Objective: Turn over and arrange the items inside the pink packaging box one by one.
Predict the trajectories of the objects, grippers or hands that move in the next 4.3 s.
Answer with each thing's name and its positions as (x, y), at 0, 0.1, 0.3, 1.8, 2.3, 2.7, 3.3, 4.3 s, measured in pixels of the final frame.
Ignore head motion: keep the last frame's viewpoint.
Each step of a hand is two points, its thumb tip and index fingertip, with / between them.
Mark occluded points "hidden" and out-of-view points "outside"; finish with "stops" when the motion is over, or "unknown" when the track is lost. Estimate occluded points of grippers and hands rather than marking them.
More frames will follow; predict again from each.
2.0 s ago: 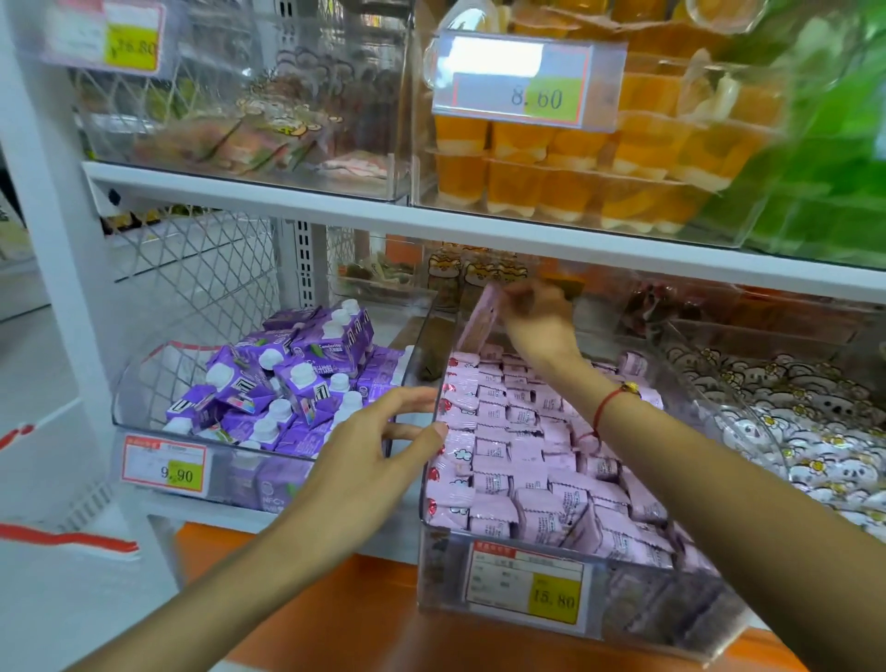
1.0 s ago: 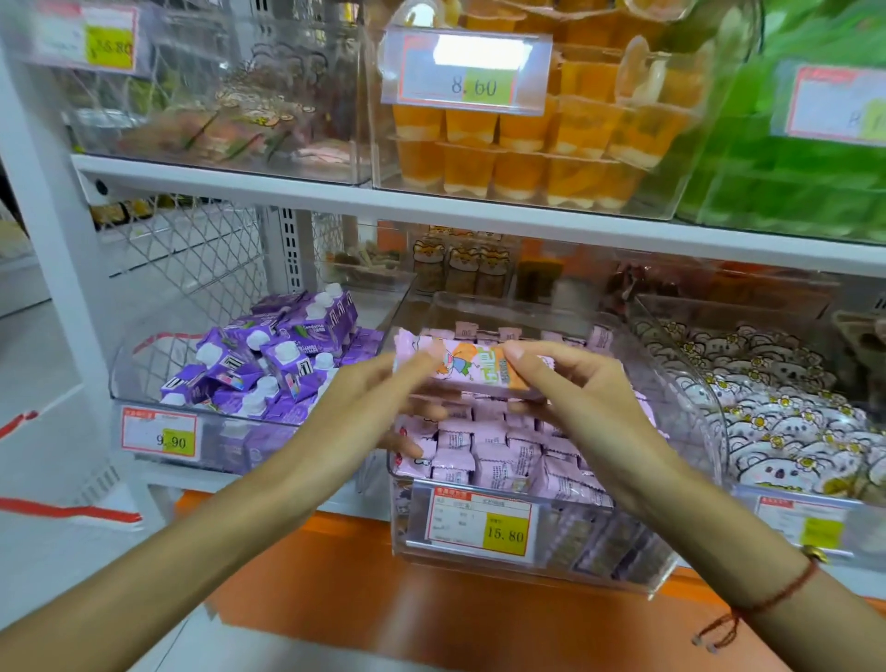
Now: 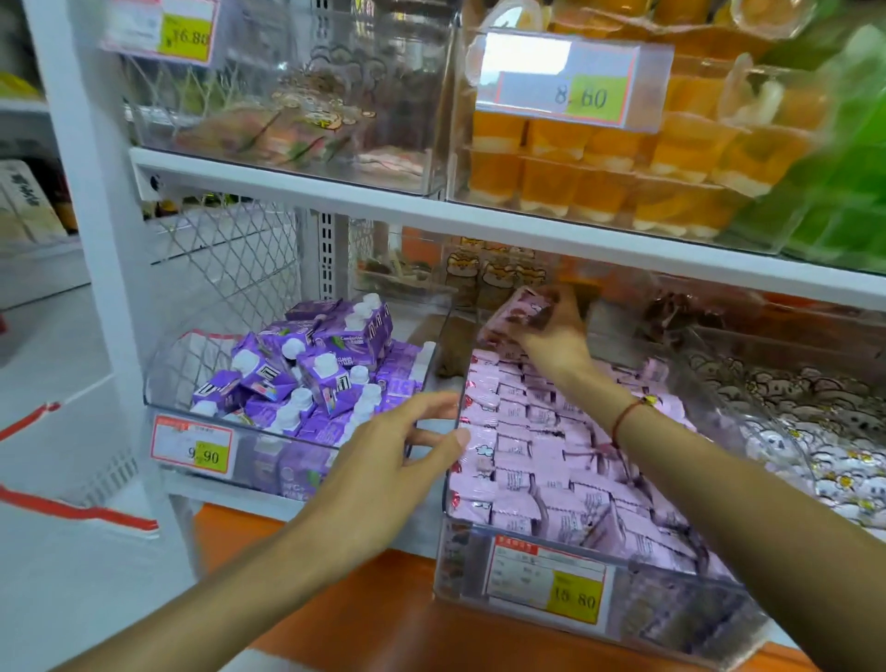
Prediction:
pink snack packet: (509, 317) (502, 319) (488, 336) hidden hidden hidden hidden hidden
pink snack packet: (515, 511) (515, 511) (515, 511) (522, 510) (529, 486) (531, 410) (595, 452) (520, 422)
left hand: (467, 431)/(474, 391) (469, 429)/(475, 394) (471, 429)/(476, 394) (542, 508)/(544, 473) (535, 433)/(536, 431) (454, 362)/(473, 342) (591, 482)/(567, 435) (468, 401)/(477, 353)
right hand: (502, 322)/(529, 290) (495, 327)/(517, 287) (483, 336)/(490, 323) (566, 515)/(537, 483) (559, 510)/(554, 491) (588, 439)/(567, 407) (709, 388)/(612, 394) (557, 526)/(578, 441)

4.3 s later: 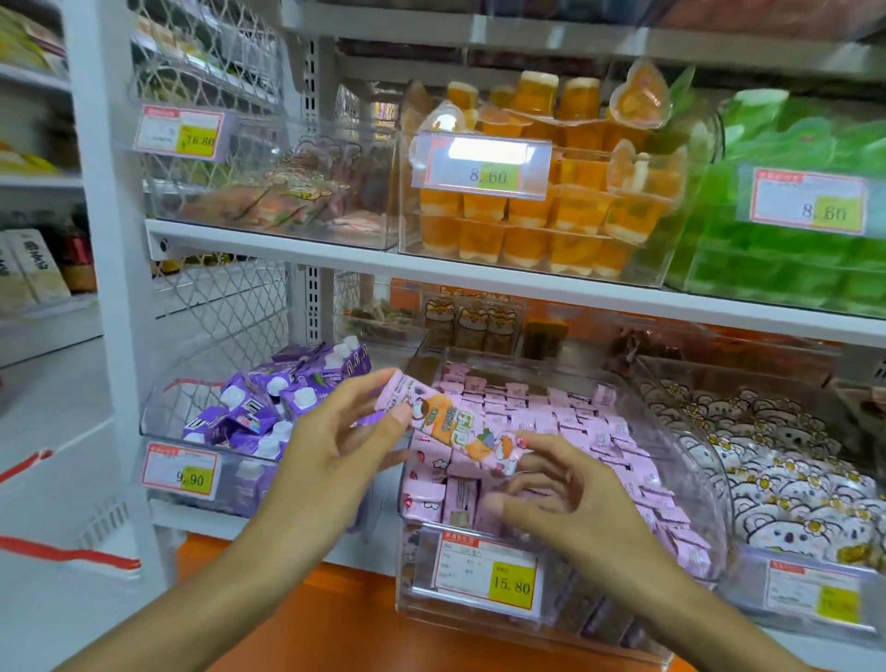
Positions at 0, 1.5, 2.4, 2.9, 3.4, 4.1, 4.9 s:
pink snack packet: (451, 423) (462, 510) stops
pink snack packet: hidden (463, 481) (502, 426) (477, 432) (440, 425) (463, 473) hidden
left hand: (407, 406)/(413, 367) (445, 571)/(459, 528) (452, 500)/(468, 420) (451, 429)/(461, 454) (416, 414)/(421, 365) (473, 470)/(482, 454) (407, 472)/(423, 433)
right hand: (483, 508)/(504, 441) (446, 478)/(456, 465) (567, 392)/(541, 387) (533, 406)/(504, 408) (489, 480)/(489, 421) (486, 503)/(489, 460) (452, 462)/(465, 450)

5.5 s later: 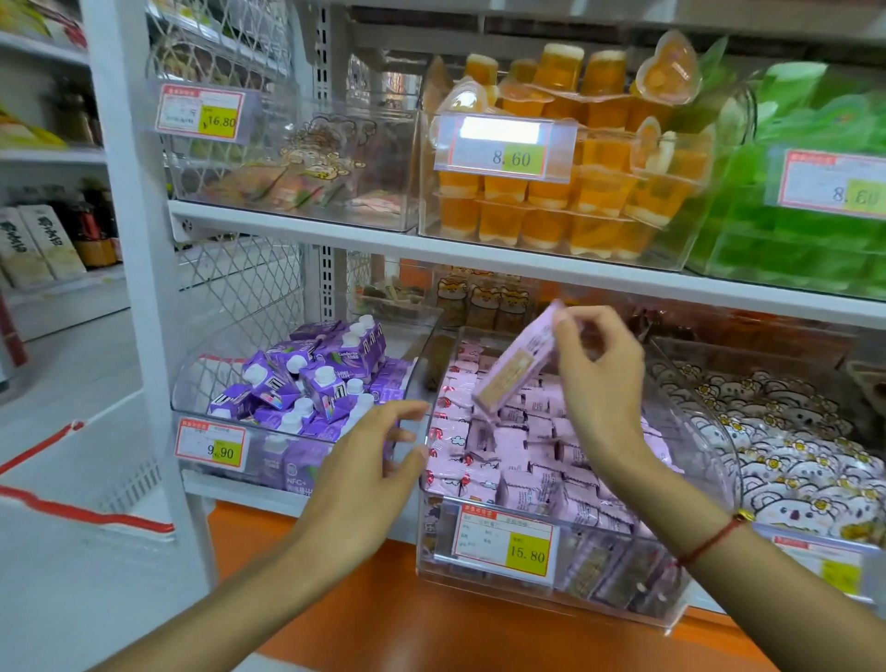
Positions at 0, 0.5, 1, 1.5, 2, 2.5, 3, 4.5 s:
pink snack packet: (518, 360) (494, 393) (507, 403) (459, 402) (486, 413) (483, 437) hidden hidden
pink snack packet: hidden hidden hidden hidden hidden hidden (485, 425) (498, 387)
left hand: (427, 439)/(436, 399) (490, 428)/(489, 408) (474, 421)/(465, 387) (457, 402)/(459, 359) (499, 405)/(505, 373) (476, 401)/(499, 369) (443, 431)/(445, 394) (500, 378)/(482, 346)
right hand: (556, 308)/(547, 320) (569, 360)/(527, 372) (543, 392)/(516, 391) (501, 454)/(496, 440) (502, 458)/(494, 439) (503, 456)/(492, 443) (478, 430)/(483, 424) (492, 413)/(492, 369)

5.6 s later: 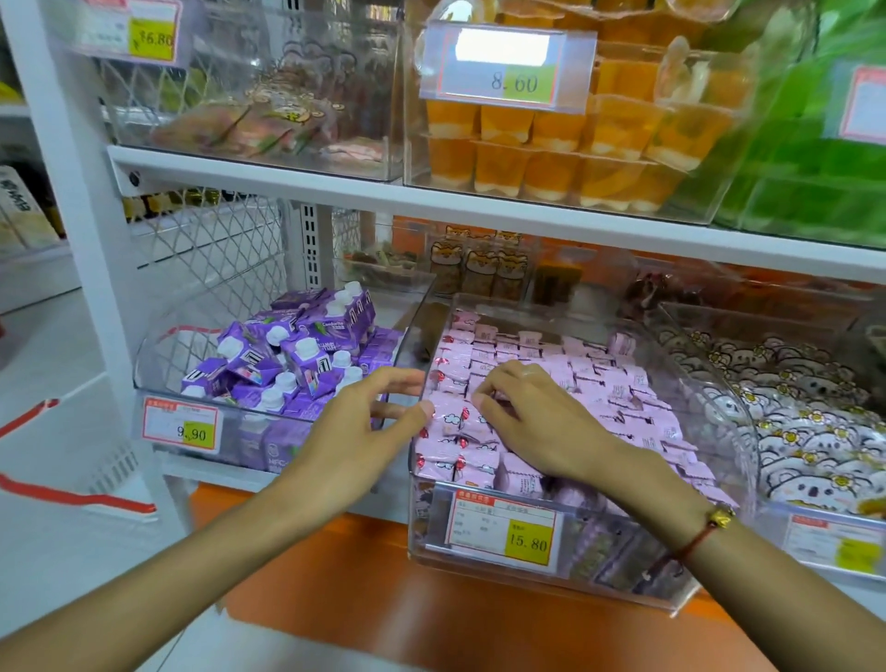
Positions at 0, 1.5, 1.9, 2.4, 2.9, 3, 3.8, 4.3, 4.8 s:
pink snack packet: hidden (463, 326) (503, 335) (492, 326) (530, 346) (520, 344) (486, 387) hidden hidden
pink snack packet: hidden hidden hidden hidden hidden hidden hidden (491, 368) (529, 301)
left hand: (433, 401)/(435, 373) (420, 265)/(423, 271) (432, 287)/(441, 293) (447, 292)/(459, 309) (444, 410)/(426, 360) (443, 408)/(434, 367) (441, 388)/(437, 364) (440, 386)/(437, 359) (441, 376)/(428, 337)
right hand: (472, 391)/(475, 396) (531, 357)/(525, 333) (497, 349)/(492, 324) (547, 316)/(513, 308) (526, 339)/(553, 323) (513, 342)/(534, 323) (502, 373)/(477, 375) (474, 363)/(483, 363) (590, 264)/(581, 265)

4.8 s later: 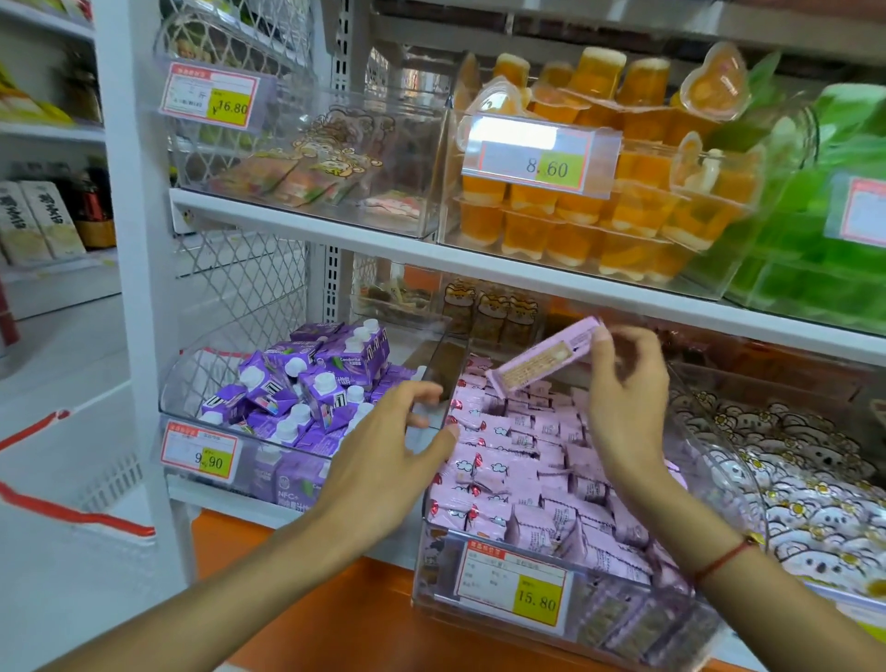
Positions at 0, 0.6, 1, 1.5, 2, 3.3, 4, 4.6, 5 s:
pink snack packet: (545, 356) (512, 406) (512, 399) (491, 371) (497, 397) hidden hidden hidden hidden
pink snack packet: hidden hidden hidden hidden hidden (491, 350) (525, 400) (564, 372) (520, 365)
left hand: (458, 424)/(447, 384) (471, 388)/(484, 412) (495, 404)/(497, 392) (498, 377)/(489, 340) (506, 408)/(509, 386) (467, 308)/(470, 313) (492, 377)/(482, 350) (451, 411)/(451, 377) (452, 422)/(461, 405)
right hand: (605, 327)/(596, 327) (555, 386)/(535, 364) (557, 378)/(524, 382) (517, 440)/(513, 411) (524, 434)/(516, 412) (538, 413)/(528, 402) (546, 385)/(516, 403) (583, 361)/(600, 360) (518, 360)/(521, 330)

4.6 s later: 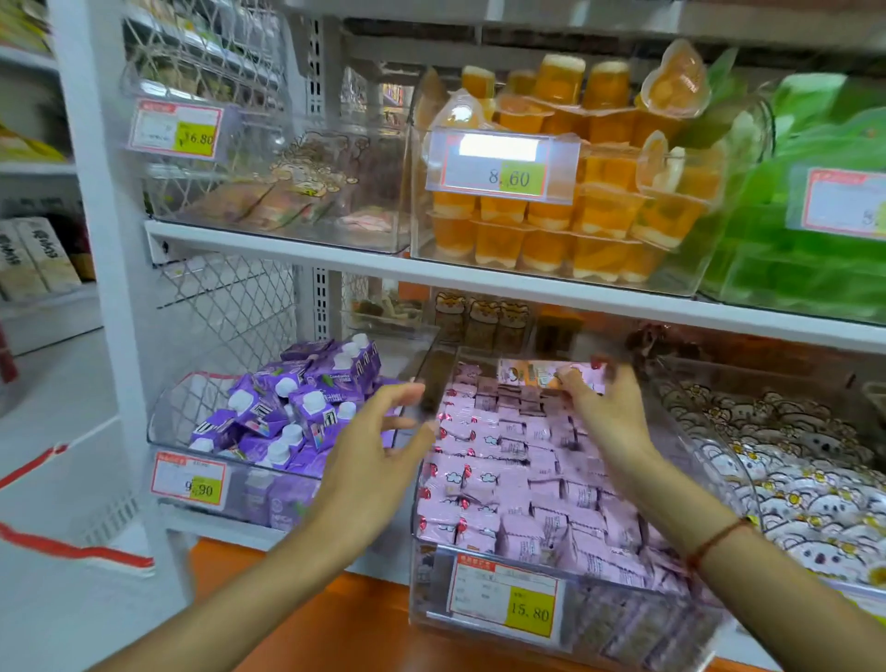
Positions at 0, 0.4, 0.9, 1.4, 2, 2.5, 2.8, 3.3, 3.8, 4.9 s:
pink snack packet: (550, 376) (506, 371) (488, 422) hidden hidden hidden hidden hidden hidden hidden
pink snack packet: hidden hidden hidden (492, 397) (516, 361) (488, 405) (500, 416) (487, 409) (515, 363) hidden
left hand: (435, 423)/(434, 389) (437, 434)/(444, 417) (439, 432)/(443, 420) (437, 433)/(442, 417) (437, 428)/(436, 409) (488, 425)/(485, 382) (454, 372)/(484, 423) (496, 413)/(483, 379) (438, 434)/(435, 406) (441, 434)/(442, 414)
right hand: (567, 364)/(585, 361) (504, 366)/(506, 336) (477, 404)/(499, 429) (481, 393)/(482, 387) (558, 332)/(549, 333) (556, 373)/(528, 381) (541, 383)/(514, 398) (488, 440)/(482, 364) (502, 368)/(518, 352) (478, 379)/(485, 377)

